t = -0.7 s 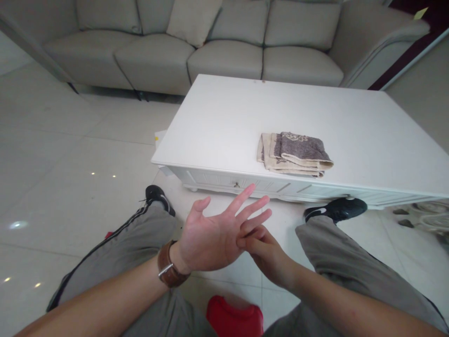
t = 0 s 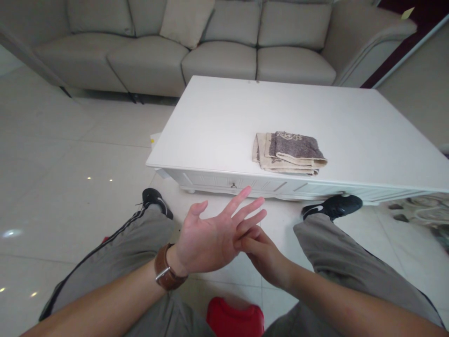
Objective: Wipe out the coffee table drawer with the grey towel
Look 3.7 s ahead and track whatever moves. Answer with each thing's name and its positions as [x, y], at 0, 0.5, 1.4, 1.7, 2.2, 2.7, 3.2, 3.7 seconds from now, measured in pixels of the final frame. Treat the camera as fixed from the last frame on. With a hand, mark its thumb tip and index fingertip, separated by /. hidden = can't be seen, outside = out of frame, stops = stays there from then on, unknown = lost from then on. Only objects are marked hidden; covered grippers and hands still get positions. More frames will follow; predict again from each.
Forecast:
left hand: [208, 200]/[251, 188] [204, 201]/[243, 187] [198, 202]/[246, 190] [199, 203]/[247, 191] [202, 209]/[251, 198] [201, 206]/[252, 198] [201, 209]/[252, 198] [200, 210]/[250, 198]
right hand: [235, 245]/[235, 246] [226, 240]/[226, 246] [226, 249]/[221, 241] [227, 250]/[221, 247] [226, 256]/[223, 248] [228, 263]/[222, 240] [227, 245]/[216, 241] [225, 255]/[218, 241]

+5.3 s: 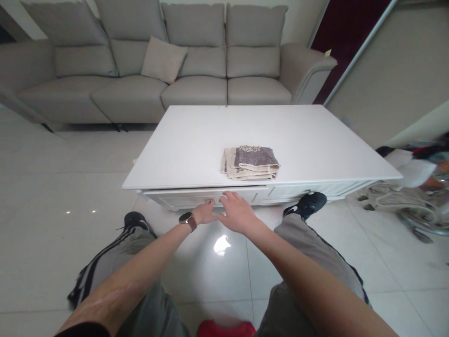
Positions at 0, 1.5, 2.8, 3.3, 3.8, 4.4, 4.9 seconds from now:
wooden drawer with white front: [207, 197] [206, 213] [205, 213] [203, 216] [204, 226] [200, 226] [192, 233]
left hand: [217, 218]/[216, 205] [187, 244]/[193, 235] [189, 235]/[194, 235] [192, 238]/[195, 238] [193, 257]/[194, 258] [193, 261]/[195, 265] [179, 285]/[184, 279]
right hand: [221, 213]/[220, 205] [232, 224]/[230, 226] [233, 227]/[231, 228] unknown

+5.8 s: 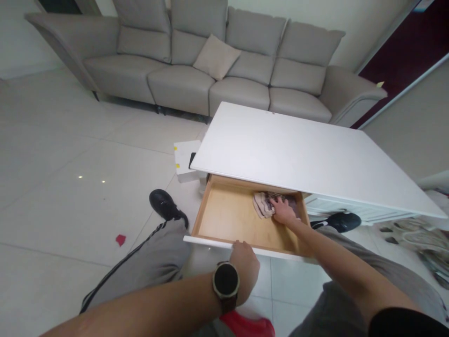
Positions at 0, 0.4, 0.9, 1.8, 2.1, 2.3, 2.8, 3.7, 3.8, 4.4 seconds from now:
grey and beige towel: [275, 205] [253, 201] [225, 209] [235, 198] [227, 198] [243, 198] [279, 206] [278, 203] [278, 202] [277, 206]
left hand: [249, 262]/[249, 255] [244, 258]/[246, 246] [244, 259]/[246, 249] [244, 260]/[249, 249] [243, 260]/[249, 249] [243, 259]/[249, 250] [245, 259]/[249, 251] [244, 258]/[251, 247] [245, 257]/[251, 247] [249, 255]/[258, 252]
right hand: [276, 213]/[269, 201] [248, 205]/[248, 197] [223, 220]/[214, 212] [227, 201]/[226, 193] [217, 198]/[216, 190] [240, 203]/[235, 192] [277, 213]/[275, 202] [272, 209]/[271, 198] [270, 206]/[270, 196] [269, 215]/[269, 201]

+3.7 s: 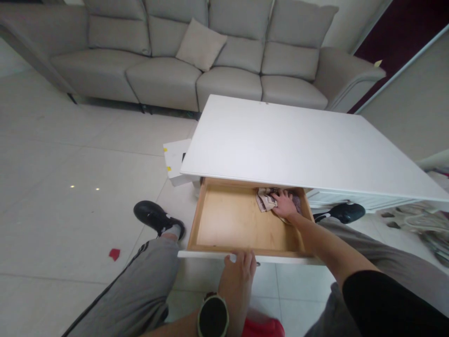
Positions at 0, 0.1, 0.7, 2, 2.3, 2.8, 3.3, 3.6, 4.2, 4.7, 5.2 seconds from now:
grey and beige towel: [279, 200] [279, 199] [278, 204] stops
left hand: [246, 268]/[253, 254] [247, 266]/[253, 254] [252, 264]/[261, 259] [207, 208]/[210, 194] [208, 206]/[209, 200] [209, 204]/[209, 194] [209, 204]/[209, 192] [208, 204]/[208, 193] [208, 206]/[208, 194] [208, 207]/[209, 197] [206, 203]/[204, 186]
right hand: [273, 207]/[271, 196] [271, 204]/[270, 193] [270, 214]/[269, 199] [273, 220]/[268, 206] [273, 219]/[269, 204] [272, 219]/[269, 204] [272, 219]/[269, 204] [272, 219]/[269, 204] [272, 220]/[269, 205] [273, 221]/[269, 206] [274, 216]/[271, 203]

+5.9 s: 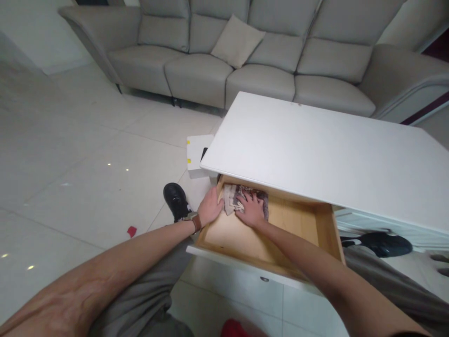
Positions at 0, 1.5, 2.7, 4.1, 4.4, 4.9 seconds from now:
grey and beige towel: [246, 201] [298, 251] [298, 218] [235, 219] [239, 224] [301, 250]
right hand: [236, 213]/[236, 199] [293, 255]/[286, 246] [288, 220]/[289, 206] [226, 228]/[222, 222] [232, 235]/[226, 230] [296, 258]/[295, 258]

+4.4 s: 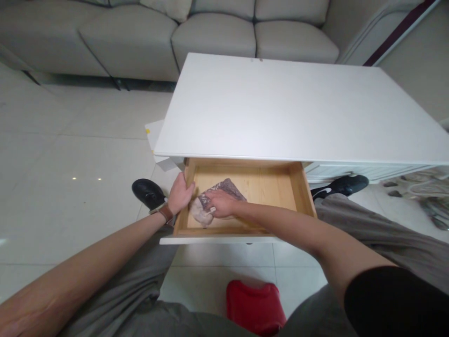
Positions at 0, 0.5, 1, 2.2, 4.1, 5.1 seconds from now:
grey and beige towel: [217, 202] [278, 208] hidden [274, 179] [247, 205] [269, 210]
right hand: [212, 214]/[206, 211] [274, 216]/[274, 217] unknown

